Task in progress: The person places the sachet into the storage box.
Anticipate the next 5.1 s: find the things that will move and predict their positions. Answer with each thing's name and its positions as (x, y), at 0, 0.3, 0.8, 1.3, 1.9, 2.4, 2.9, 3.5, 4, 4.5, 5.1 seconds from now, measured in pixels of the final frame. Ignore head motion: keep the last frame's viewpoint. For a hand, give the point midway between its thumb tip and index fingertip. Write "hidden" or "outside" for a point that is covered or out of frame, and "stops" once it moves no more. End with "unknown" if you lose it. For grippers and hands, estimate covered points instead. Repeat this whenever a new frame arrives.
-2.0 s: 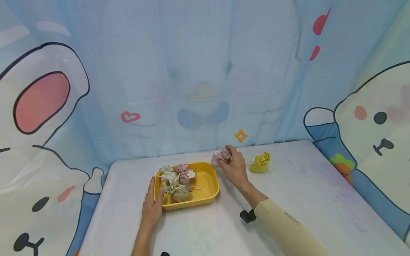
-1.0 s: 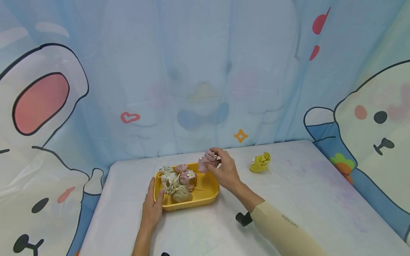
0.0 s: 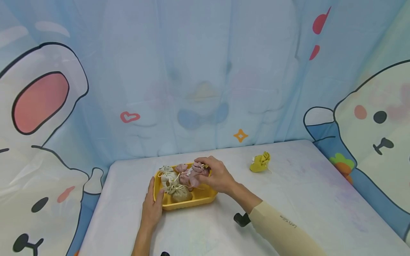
pink drawstring sachet: (198, 174) (195, 180) (196, 186) (195, 187) (196, 188) stops
right hand: (207, 168) (205, 176) (207, 185) (205, 186) (200, 185) (204, 176) (212, 163) (224, 157) (233, 153) (242, 151) (256, 151)

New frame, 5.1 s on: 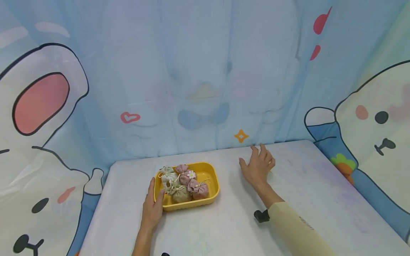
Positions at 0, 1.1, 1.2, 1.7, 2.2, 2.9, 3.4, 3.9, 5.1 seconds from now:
yellow drawstring sachet: hidden (261, 161) (261, 161) (259, 160) (256, 161) (250, 158) (242, 155) (229, 155) (212, 161)
right hand: (256, 152) (272, 155) (273, 156) (270, 155) (267, 155) (262, 151) (253, 150) (237, 152) (219, 159)

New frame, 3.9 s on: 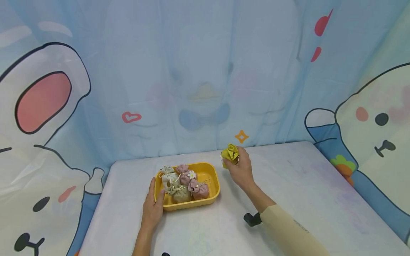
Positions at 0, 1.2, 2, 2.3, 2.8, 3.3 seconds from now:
yellow drawstring sachet: (230, 155) (213, 161) (205, 168) (205, 170) (205, 173) (205, 173)
right hand: (238, 152) (220, 159) (214, 168) stops

